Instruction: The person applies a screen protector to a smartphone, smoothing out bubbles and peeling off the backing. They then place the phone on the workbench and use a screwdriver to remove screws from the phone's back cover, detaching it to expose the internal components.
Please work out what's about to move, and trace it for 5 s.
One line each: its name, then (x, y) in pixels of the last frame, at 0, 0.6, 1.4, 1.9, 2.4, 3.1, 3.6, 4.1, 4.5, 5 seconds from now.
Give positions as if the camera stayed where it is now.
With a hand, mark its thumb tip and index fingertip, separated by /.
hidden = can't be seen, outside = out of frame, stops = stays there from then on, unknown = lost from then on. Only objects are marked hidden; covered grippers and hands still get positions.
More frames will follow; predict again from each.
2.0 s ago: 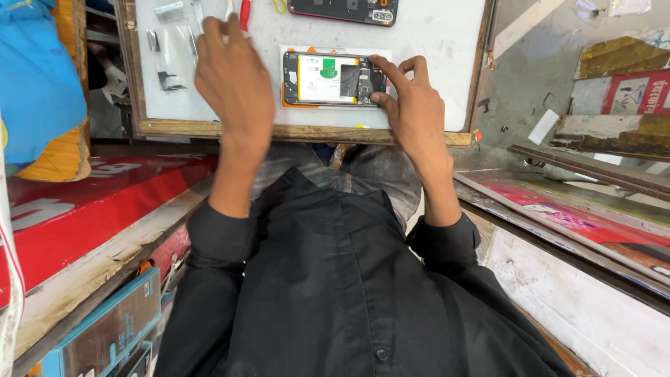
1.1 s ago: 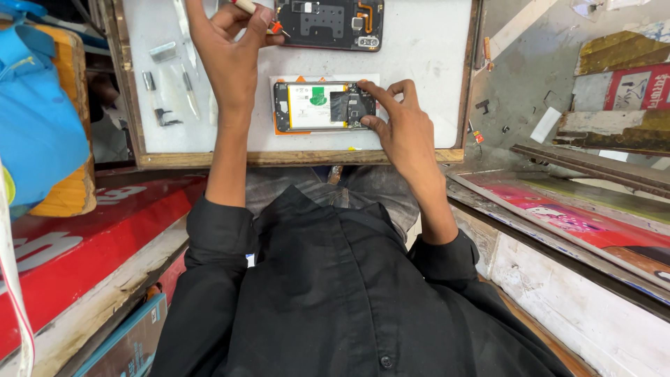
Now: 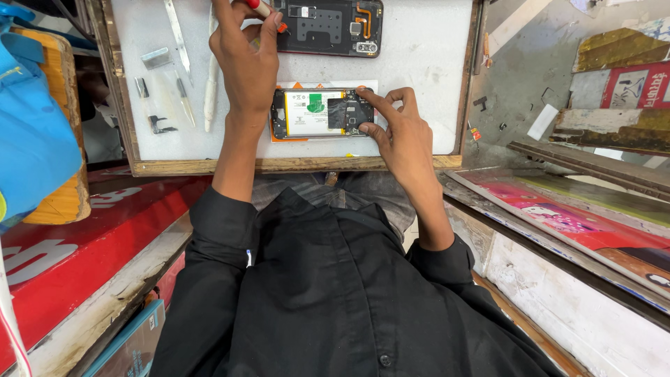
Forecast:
red and white screwdriver: (261, 7) (312, 58) (336, 77) (340, 79) (337, 74) (332, 67) (340, 75) (344, 75) (348, 75) (353, 83)
left hand: (277, 11)/outside (331, 69)/(290, 21) (347, 81)/(331, 49) (349, 84)/(337, 52) (353, 97)/(385, 65) (340, 74)/(316, 36) (348, 80)/(335, 46) (350, 92)/(372, 64) (351, 79)/(351, 46) (351, 91)/(380, 66)

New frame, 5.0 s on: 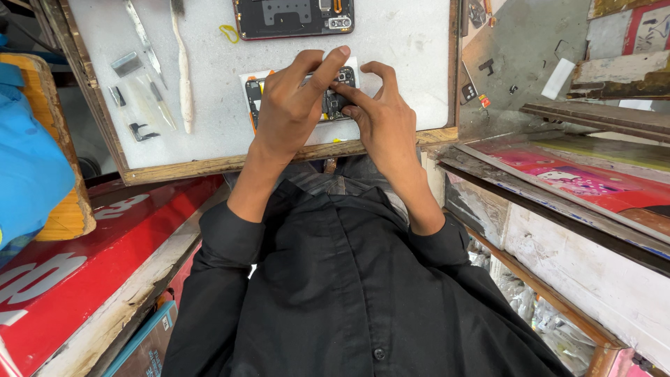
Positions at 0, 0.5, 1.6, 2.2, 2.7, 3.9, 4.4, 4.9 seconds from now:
red and white screwdriver: (318, 66) (324, 73) (326, 64) (327, 68) hidden (226, 6) (241, 5) (238, 8)
left hand: (321, 75)/(342, 44) (324, 70)/(339, 39) (326, 67)/(328, 36) (324, 77)/(335, 42) (324, 78)/(340, 43) (240, 9)/outside (255, 9)/outside (258, 14)/outside

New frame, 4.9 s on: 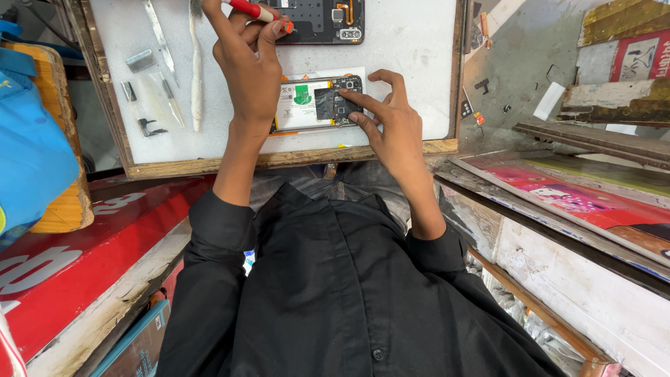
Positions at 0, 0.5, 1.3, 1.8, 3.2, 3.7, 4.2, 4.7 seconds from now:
red and white screwdriver: (259, 13) (291, 59) (307, 136) (324, 156) (304, 107) stops
left hand: (276, 20)/outside (313, 70)/(252, 17) (330, 139)/(253, 113) (342, 152)/(284, 149) (319, 112)/(282, 75) (320, 115)/(295, 86) (318, 114)/(291, 86) (318, 114)/(286, 84)
right hand: (349, 120)/(344, 93) (348, 101)/(349, 78) (370, 130)/(367, 124) (376, 130)/(370, 130) (344, 112)/(368, 79) stops

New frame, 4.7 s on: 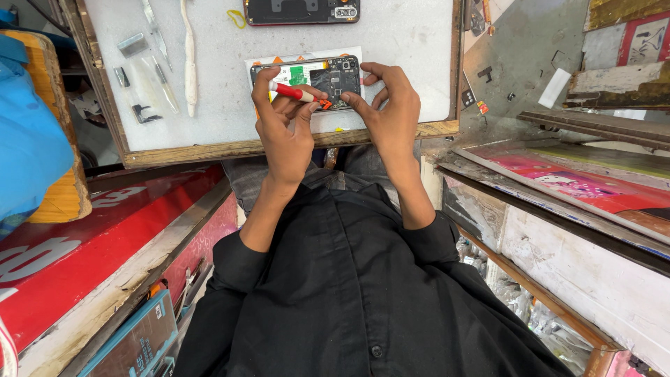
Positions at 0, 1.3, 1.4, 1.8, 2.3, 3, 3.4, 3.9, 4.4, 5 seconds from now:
red and white screwdriver: (300, 94) (334, 105) (335, 101) hidden hidden hidden hidden (333, 99) (308, 49) outside
left hand: (314, 99)/(280, 67) (330, 117)/(353, 94) (330, 116)/(353, 93) (332, 115)/(351, 89) (338, 115)/(345, 89) (330, 113)/(347, 87) (329, 122)/(352, 97) (336, 116)/(357, 88) (332, 114)/(350, 81) outside

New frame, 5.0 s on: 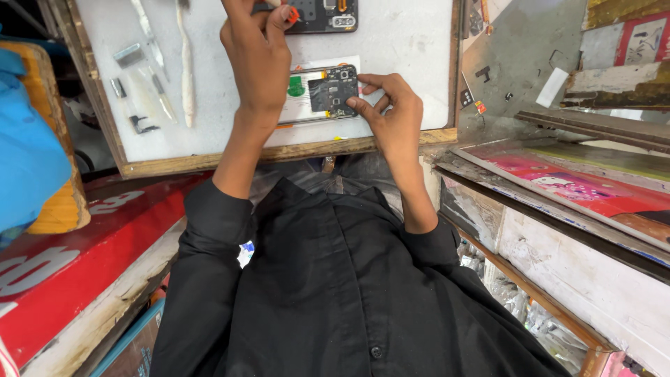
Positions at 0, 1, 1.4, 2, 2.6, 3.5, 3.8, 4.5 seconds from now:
red and white screwdriver: (275, 4) (283, 38) (320, 90) (325, 93) (339, 99) (364, 110) (368, 105) (373, 103)
left hand: (282, 3)/outside (305, 47)/(251, 6) (336, 103)/(299, 52) (337, 105)/(310, 57) (348, 119)/(361, 95) (354, 128)/(385, 110) (351, 127)/(385, 106) (362, 128)/(382, 109)
right hand: (349, 101)/(362, 75) (351, 103)/(359, 80) (354, 100)/(359, 80) (353, 100)/(360, 80) (356, 100)/(360, 80) (358, 98)/(358, 79) (365, 104)/(358, 79) (359, 98)/(360, 80)

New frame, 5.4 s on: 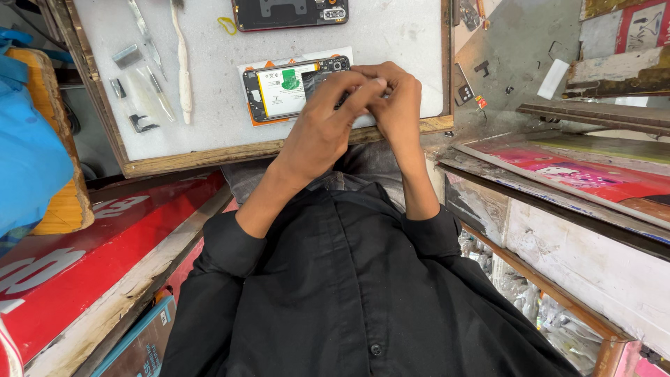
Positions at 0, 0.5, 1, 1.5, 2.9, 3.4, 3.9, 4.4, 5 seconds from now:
red and white screwdriver: (362, 88) (360, 90) (362, 92) (358, 91) outside outside outside (298, 15) (307, 17)
left hand: (345, 112)/(377, 81) (343, 111)/(375, 85) (350, 113)/(375, 85) (346, 110)/(378, 83) outside outside outside (317, 31)/outside (325, 33)/outside
right hand: (362, 88)/(354, 69) (363, 89)/(356, 67) (359, 88)/(354, 67) (357, 87)/(356, 68) (347, 86)/(353, 67) stops

